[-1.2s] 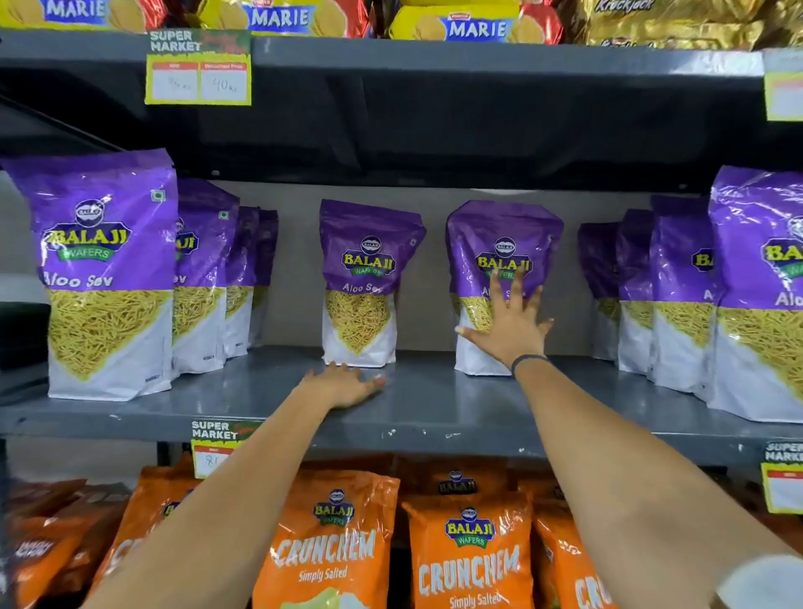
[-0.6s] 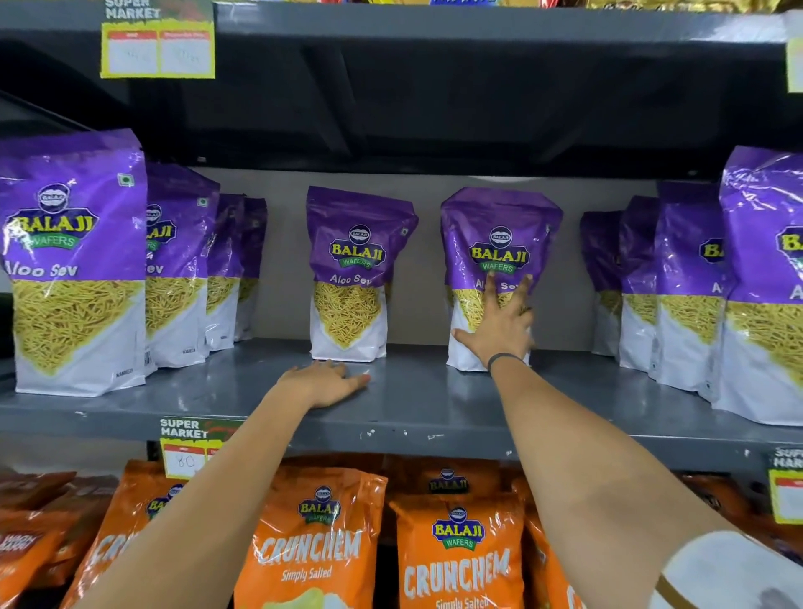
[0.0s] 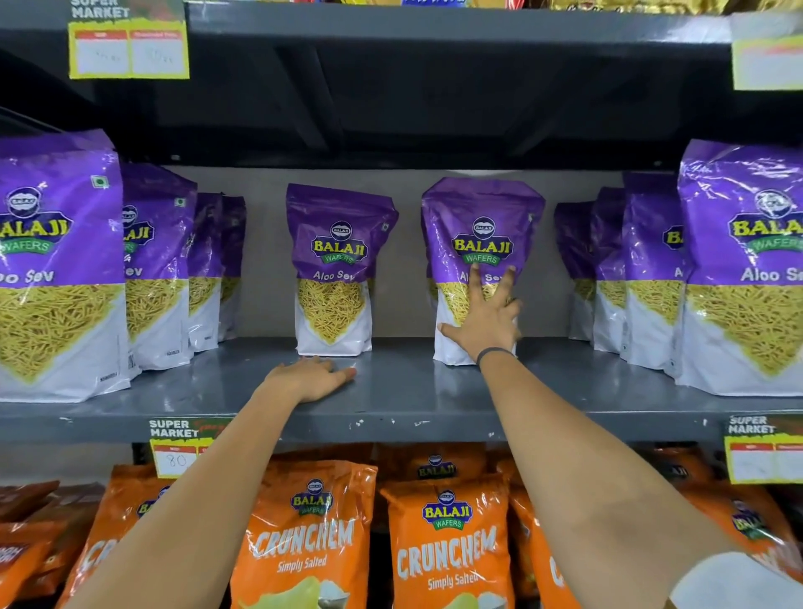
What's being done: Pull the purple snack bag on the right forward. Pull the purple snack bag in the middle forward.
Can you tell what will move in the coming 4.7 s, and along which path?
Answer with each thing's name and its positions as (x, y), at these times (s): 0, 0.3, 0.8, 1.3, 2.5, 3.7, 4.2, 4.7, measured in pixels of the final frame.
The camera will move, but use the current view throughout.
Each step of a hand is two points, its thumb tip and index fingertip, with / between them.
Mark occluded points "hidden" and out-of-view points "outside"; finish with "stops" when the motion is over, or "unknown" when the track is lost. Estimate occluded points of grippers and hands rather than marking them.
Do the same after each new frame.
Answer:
purple Balaji Aloo Sev bag: (481, 271) (484, 270) (496, 270) (507, 269) (510, 275) (464, 274) stops
left hand: (351, 368)/(331, 361) (351, 367)/(330, 362) (352, 367)/(330, 359) (354, 368)/(331, 359) (322, 349)/(302, 342) (257, 365)/(253, 369) (255, 366)/(249, 370) (253, 367)/(247, 375)
right hand: (440, 328)/(475, 265) (442, 331)/(480, 266) (450, 335)/(493, 265) (456, 342)/(501, 265) (436, 307)/(488, 249) (300, 321)/(333, 262) (291, 322)/(323, 259) (278, 331)/(316, 258)

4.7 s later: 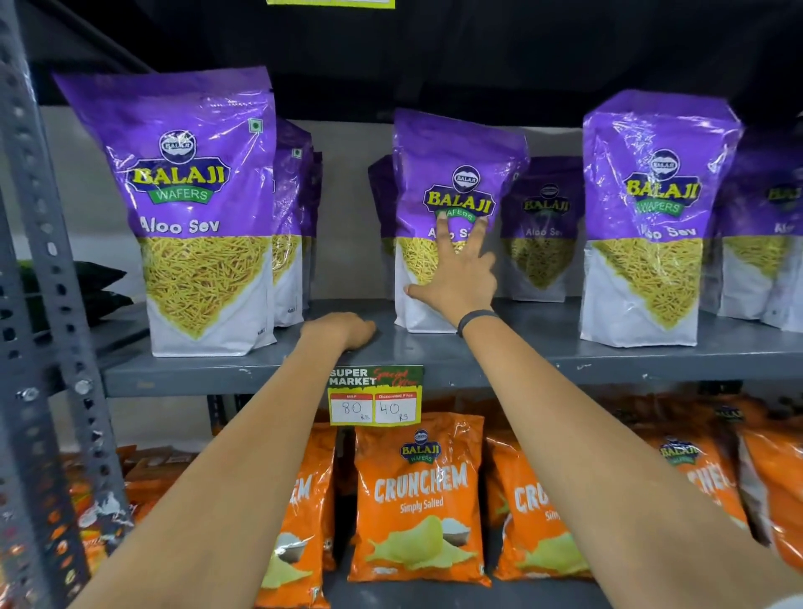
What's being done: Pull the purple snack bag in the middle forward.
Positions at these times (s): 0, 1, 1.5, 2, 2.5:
purple Balaji Aloo Sev bag: (454, 222) (480, 218) (484, 217) (481, 220) (475, 220)
right hand: (406, 286)/(445, 213) (420, 299)/(467, 205) (415, 300)/(468, 203) (476, 327)/(462, 272) (472, 333)/(453, 278)

